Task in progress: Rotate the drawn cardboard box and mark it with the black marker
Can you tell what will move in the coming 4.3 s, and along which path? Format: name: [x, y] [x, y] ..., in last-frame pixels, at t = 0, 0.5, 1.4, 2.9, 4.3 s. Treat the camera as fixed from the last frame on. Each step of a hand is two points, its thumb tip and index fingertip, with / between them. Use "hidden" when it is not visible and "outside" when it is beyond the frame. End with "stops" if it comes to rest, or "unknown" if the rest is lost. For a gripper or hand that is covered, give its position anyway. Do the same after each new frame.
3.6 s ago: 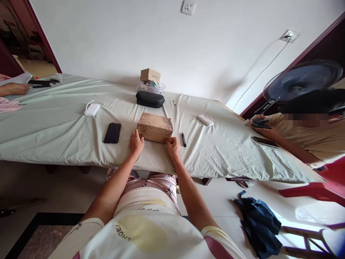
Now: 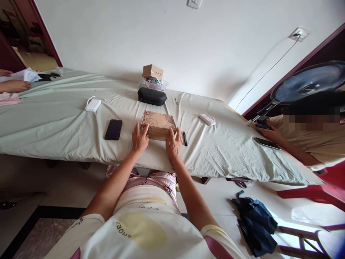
left hand: [146, 135]/[148, 124] [149, 137]/[155, 129] [159, 143]/[157, 130] [146, 136]/[148, 123] [151, 134]/[152, 127]
right hand: [168, 138]/[169, 129] [168, 138]/[169, 128] [160, 142]/[158, 134] [169, 139]/[169, 133] [169, 140]/[171, 133]

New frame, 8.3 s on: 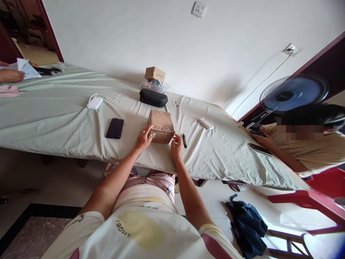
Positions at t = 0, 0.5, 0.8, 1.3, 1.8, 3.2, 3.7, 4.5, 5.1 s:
black marker: [184, 140] [184, 138] [186, 138] [162, 139] [153, 138] [180, 127] [174, 136] stops
left hand: [150, 135]/[153, 126] [149, 137]/[152, 126] [148, 137]/[152, 125] [148, 136]/[152, 125] [148, 137]/[153, 126] [148, 138]/[152, 125] [145, 135]/[147, 122] [113, 129]/[101, 132] [120, 134]/[106, 130]
right hand: [174, 141]/[174, 135] [181, 140]/[181, 137] [184, 140]/[185, 136] [162, 147]/[159, 144] [155, 146]/[150, 143] [180, 134]/[177, 130] [175, 138]/[173, 134] [179, 135]/[179, 131] [180, 135]/[179, 131]

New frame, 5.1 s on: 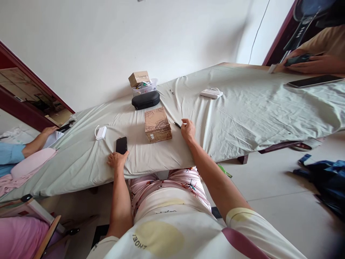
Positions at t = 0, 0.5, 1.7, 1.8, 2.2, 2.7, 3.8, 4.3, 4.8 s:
black marker: [178, 126] [179, 126] [191, 127] stops
dark smartphone: [121, 145] [125, 149] [157, 146] [157, 146] [157, 146] [127, 143] [123, 147] stops
left hand: [128, 151]/[116, 153] [121, 152]/[121, 155] [153, 159]/[154, 154] [153, 159]/[154, 155] [153, 159]/[155, 155] [124, 149]/[126, 149] [144, 140]/[147, 135] [149, 144]/[151, 142] [144, 137]/[145, 133]
right hand: [183, 124]/[180, 120] [184, 124]/[181, 120] [166, 161]/[163, 150] [166, 162]/[163, 151] [164, 160]/[162, 154] [169, 150]/[168, 147] [180, 123]/[178, 121] [167, 132]/[165, 127] [170, 130]/[170, 128]

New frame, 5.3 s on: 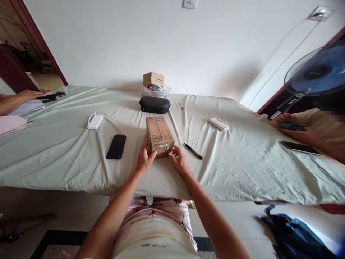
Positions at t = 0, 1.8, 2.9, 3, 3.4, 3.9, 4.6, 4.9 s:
cardboard box with black scribbles: [160, 136] [166, 124] [163, 130] stops
right hand: [169, 153]/[170, 147] [172, 147]/[178, 137] [167, 150]/[171, 144] stops

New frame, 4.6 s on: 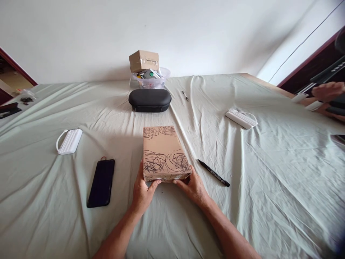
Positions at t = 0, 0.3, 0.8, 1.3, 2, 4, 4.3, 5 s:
cardboard box with black scribbles: [164, 153] [164, 153] [161, 152] [160, 156] [164, 163] [164, 166] [166, 162] [159, 163]
left hand: [158, 177]/[146, 162] [156, 176]/[146, 160] [156, 175]/[143, 157] [154, 176]/[142, 156] [152, 179]/[143, 160] [155, 183]/[144, 166] [160, 181]/[153, 164] [159, 184]/[142, 165]
right hand: [173, 179]/[178, 165] [173, 177]/[178, 165] [171, 177]/[176, 164] [170, 179]/[174, 164] [181, 186]/[179, 164] [180, 177]/[185, 162] [181, 181]/[185, 161] [179, 184]/[180, 171]

